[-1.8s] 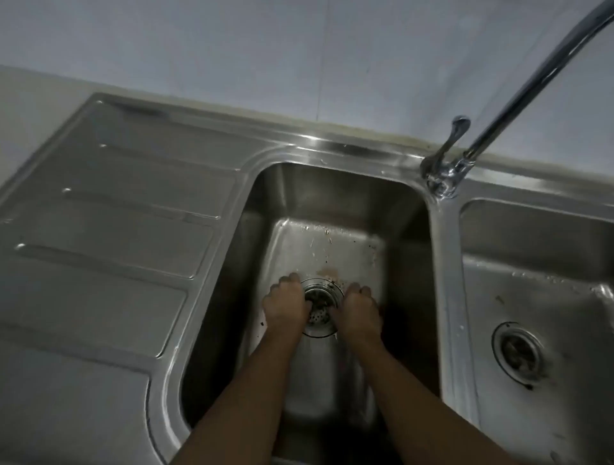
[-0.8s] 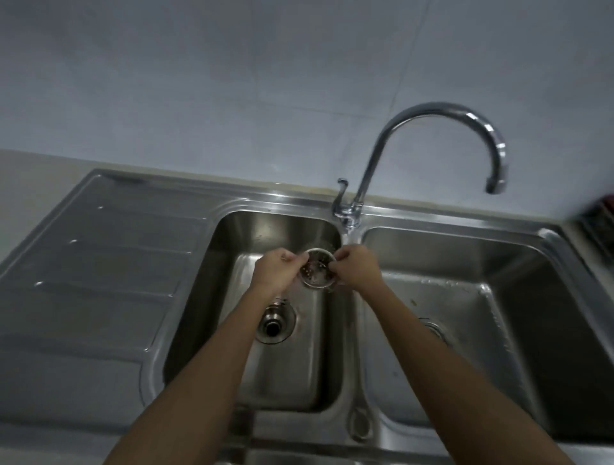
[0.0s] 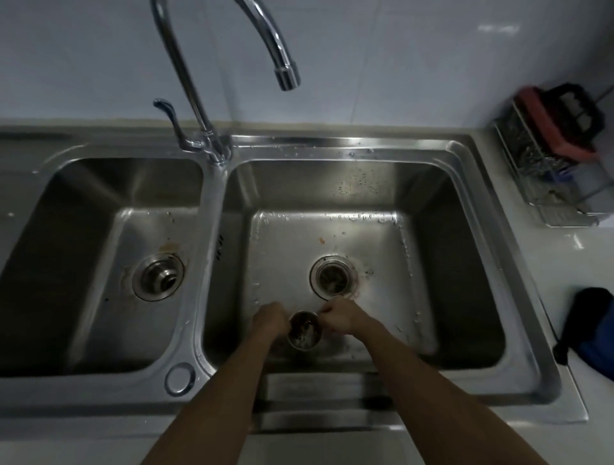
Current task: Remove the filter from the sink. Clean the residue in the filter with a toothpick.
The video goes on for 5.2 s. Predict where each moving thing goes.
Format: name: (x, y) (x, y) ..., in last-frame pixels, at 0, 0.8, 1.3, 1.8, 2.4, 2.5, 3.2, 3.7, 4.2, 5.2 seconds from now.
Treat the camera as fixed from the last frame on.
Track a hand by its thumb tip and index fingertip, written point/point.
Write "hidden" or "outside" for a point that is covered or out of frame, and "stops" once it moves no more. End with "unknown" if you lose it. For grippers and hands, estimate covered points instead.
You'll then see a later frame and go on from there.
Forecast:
round metal sink strainer basket: (304, 330) (311, 326) (311, 326) (311, 326) (311, 326) (311, 326) (311, 326) (311, 326) (308, 332) (513, 342)
round metal sink strainer basket: (333, 278) (334, 276) (343, 278) (357, 334) (361, 337) (361, 336) hidden hidden (360, 337) (360, 337)
thin red toothpick: hidden hidden hidden (566, 201) (566, 201) (566, 201) (570, 197) (573, 194) (392, 271) outside
left hand: (285, 325)/(283, 324) (325, 280)/(311, 258) (332, 283)/(327, 271) (342, 327)/(339, 333) (342, 331)/(343, 337) (342, 328)/(340, 330) (542, 284)/(534, 241) (530, 282)/(523, 239) (295, 355)/(317, 306) (500, 378)/(518, 310)
right hand: (321, 320)/(317, 326) (344, 281)/(360, 261) (360, 280)/(358, 270) (367, 332)/(369, 326) (376, 324)/(377, 327) (377, 323)/(379, 327) (554, 211)/(575, 182) (590, 200)/(583, 192) (402, 260)/(389, 271) outside

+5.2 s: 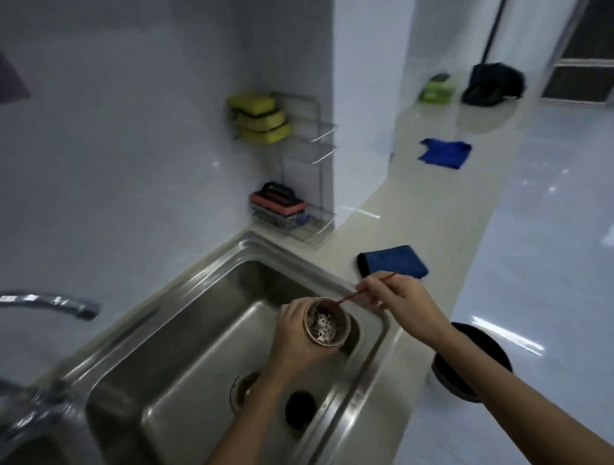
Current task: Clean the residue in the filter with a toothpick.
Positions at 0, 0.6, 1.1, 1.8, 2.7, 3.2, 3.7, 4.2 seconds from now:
round metal sink strainer basket: (325, 322) (561, 260) (580, 271) (578, 258) (541, 269) (547, 264) (571, 252) (569, 251)
thin red toothpick: (366, 289) (580, 259) (588, 277) (574, 275) (545, 281) (554, 278) (560, 263) (565, 261)
left hand: (343, 342)/(323, 303) (566, 290)/(555, 249) (582, 297)/(569, 265) (581, 284)/(564, 251) (526, 287)/(530, 260) (542, 280)/(534, 255) (572, 276)/(558, 245) (570, 275)/(554, 243)
right hand: (367, 279)/(355, 291) (601, 256)/(584, 257) outside/(594, 275) (599, 271)/(582, 270) (570, 279)/(552, 279) (580, 275)/(562, 274) (585, 259)/(565, 259) (590, 255)/(569, 255)

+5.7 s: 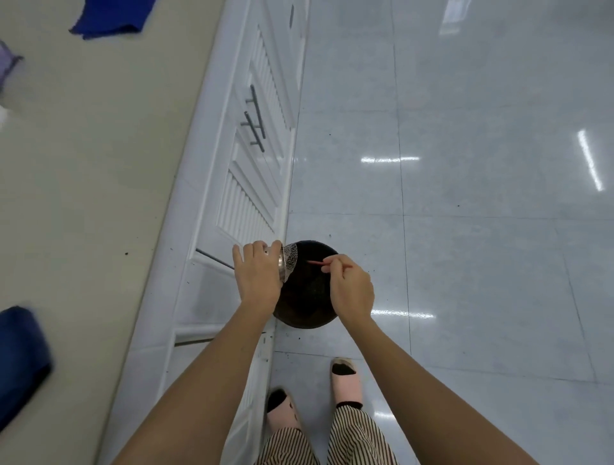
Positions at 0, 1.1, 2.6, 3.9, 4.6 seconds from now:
round metal sink strainer basket: (287, 261) outside outside hidden hidden
round metal sink strainer basket: hidden outside outside (187, 257) (314, 246)
thin red toothpick: (325, 264) hidden outside (292, 166) (339, 251)
left hand: (275, 282)/(273, 252) outside outside (228, 280)/(203, 218) (320, 265)/(311, 231)
right hand: (336, 261)/(320, 263) outside outside (323, 129)/(289, 147) (347, 249)/(333, 250)

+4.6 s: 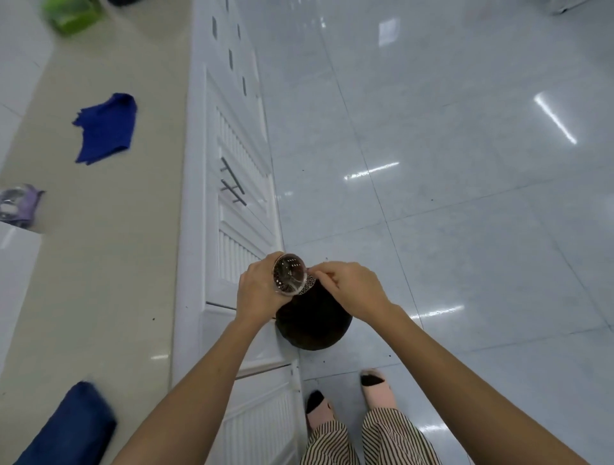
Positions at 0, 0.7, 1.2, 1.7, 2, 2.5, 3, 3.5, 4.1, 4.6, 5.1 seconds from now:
round metal sink strainer basket: (291, 274) (279, 265) (269, 265) (260, 258) (258, 262) (249, 253) (247, 251) (245, 250) (237, 255) (228, 260) (232, 254)
thin red toothpick: (311, 272) (297, 251) (304, 265) (277, 252) (275, 248) (261, 261) (257, 259) (258, 248) (261, 238) (254, 263) (255, 235)
left hand: (302, 287)/(289, 263) (297, 283)/(276, 247) (291, 280)/(265, 246) (286, 272)/(253, 239) (283, 274)/(250, 241) (279, 267)/(242, 235) (273, 267)/(241, 236) (268, 266)/(237, 234) (255, 267)/(233, 241) (255, 273)/(222, 241) (257, 269)/(224, 236)
right hand: (315, 270)/(307, 273) (309, 247)/(299, 250) (312, 252)/(301, 265) (286, 247)/(277, 247) (281, 241)/(272, 243) (276, 252)/(265, 261) (263, 254)/(256, 259) (265, 247)/(258, 249) (269, 219)/(267, 233) (261, 249)/(257, 261) (266, 227)/(259, 235)

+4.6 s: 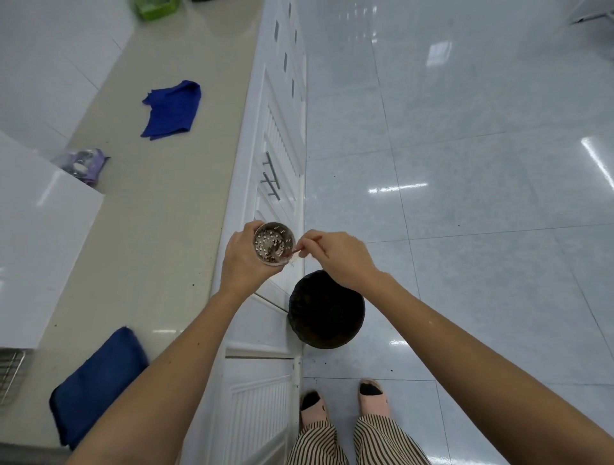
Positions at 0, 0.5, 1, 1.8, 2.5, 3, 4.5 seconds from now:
round metal sink strainer basket: (273, 243) (279, 238) (275, 238) (283, 245) (282, 244) (286, 239) (299, 242)
thin red toothpick: (295, 250) (301, 225) (297, 236) (296, 233) (308, 227) (297, 226) (309, 244)
left hand: (292, 260)/(267, 226) (295, 256)/(271, 222) (292, 255)/(267, 222) (298, 261)/(275, 230) (296, 262)/(273, 229) (303, 258)/(279, 221) (311, 253)/(299, 228)
right hand: (303, 238)/(297, 249) (313, 220)/(304, 226) (307, 224)/(296, 235) (305, 216)/(298, 230) (319, 208)/(312, 225) (308, 218)/(297, 227) (321, 233)/(311, 242)

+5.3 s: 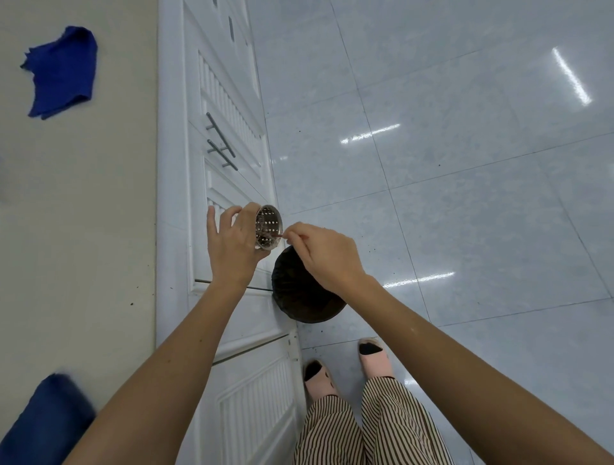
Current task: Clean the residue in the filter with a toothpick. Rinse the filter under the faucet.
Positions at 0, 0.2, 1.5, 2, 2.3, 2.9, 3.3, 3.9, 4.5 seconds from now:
round metal sink strainer basket: (268, 227) (270, 231) outside outside outside outside outside stops
thin red toothpick: (282, 236) (287, 230) hidden outside outside outside outside outside outside
left hand: (269, 248)/(255, 210) (268, 253)/(256, 216) outside outside outside outside outside outside outside
right hand: (292, 228)/(286, 234) (296, 222)/(289, 229) outside outside outside outside outside outside outside

